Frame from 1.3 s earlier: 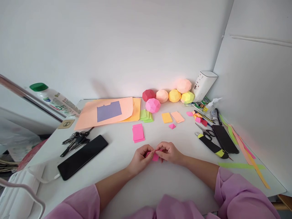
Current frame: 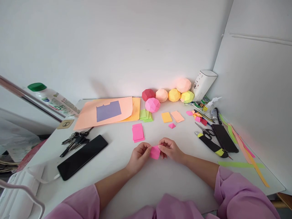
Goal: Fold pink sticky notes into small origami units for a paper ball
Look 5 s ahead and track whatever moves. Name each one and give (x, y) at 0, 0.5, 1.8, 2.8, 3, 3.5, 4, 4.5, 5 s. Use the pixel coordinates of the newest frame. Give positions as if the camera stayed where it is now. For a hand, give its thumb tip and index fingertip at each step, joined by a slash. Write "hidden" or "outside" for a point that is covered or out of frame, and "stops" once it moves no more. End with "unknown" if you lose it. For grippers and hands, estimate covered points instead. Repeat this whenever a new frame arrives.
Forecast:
left hand: (151, 147)/(150, 150) (150, 146)/(150, 149) (154, 151)/(154, 146) (151, 149)/(149, 148) (153, 152)/(154, 147) (153, 151)/(154, 142) (153, 151)/(154, 142) (154, 151)/(158, 146) (154, 151)/(159, 146)

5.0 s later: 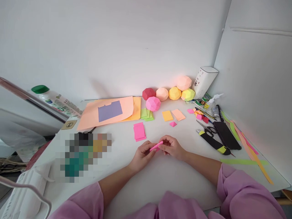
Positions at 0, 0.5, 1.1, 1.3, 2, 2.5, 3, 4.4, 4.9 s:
left hand: (156, 149)/(160, 145) (156, 149)/(160, 146) (155, 149)/(160, 148) (155, 149)/(160, 149) (155, 150)/(158, 153) (154, 150)/(157, 154) (155, 151)/(156, 154) (155, 148)/(156, 152) (154, 148)/(158, 151)
right hand: (159, 146)/(160, 144) (160, 145)/(161, 145) (160, 145)/(160, 145) (161, 145)/(160, 145) (161, 146)/(161, 146) (160, 146)/(161, 146) (160, 146)/(161, 147) (159, 148)/(158, 150) (159, 148)/(158, 150)

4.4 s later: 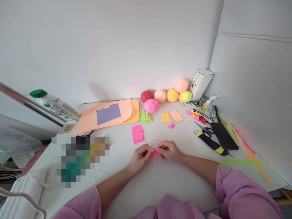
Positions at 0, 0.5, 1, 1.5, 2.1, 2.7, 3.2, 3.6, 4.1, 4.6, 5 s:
left hand: (154, 150)/(154, 154) (152, 150)/(156, 153) (150, 148)/(148, 153) (152, 151)/(151, 155) (151, 150)/(151, 152) (154, 152)/(153, 155) (150, 149)/(148, 152) (152, 150)/(150, 154) (153, 151)/(150, 154) (148, 145)/(149, 151) (150, 147)/(151, 145)
right hand: (157, 150)/(156, 152) (157, 150)/(156, 152) (158, 146)/(159, 149) (156, 152)/(156, 153) (159, 151)/(160, 153) (157, 152)/(157, 154) (161, 147)/(163, 147) (157, 151)/(158, 153) (158, 151)/(159, 153) (159, 147)/(158, 149) (157, 148)/(155, 143)

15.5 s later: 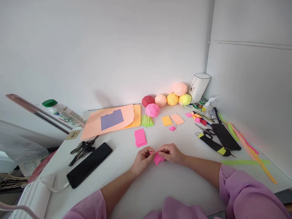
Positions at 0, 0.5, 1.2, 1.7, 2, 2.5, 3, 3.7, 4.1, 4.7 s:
pink sticky note: (158, 158) (158, 158) (159, 159) (160, 159) (160, 159) (157, 155) (158, 154) (155, 152) stops
left hand: (156, 152)/(155, 155) (155, 152)/(154, 155) (155, 153)/(154, 153) (155, 153)/(154, 155) (157, 155)/(155, 158) (153, 152)/(151, 155) (148, 146)/(148, 152) (152, 147)/(151, 142) (154, 150)/(151, 145) (156, 153)/(158, 150)
right hand: (159, 153)/(158, 156) (159, 153)/(158, 156) (160, 154)/(161, 156) (161, 154)/(162, 156) (160, 155)/(160, 157) (163, 149)/(164, 149) (161, 150)/(162, 151) (160, 150)/(157, 148) stops

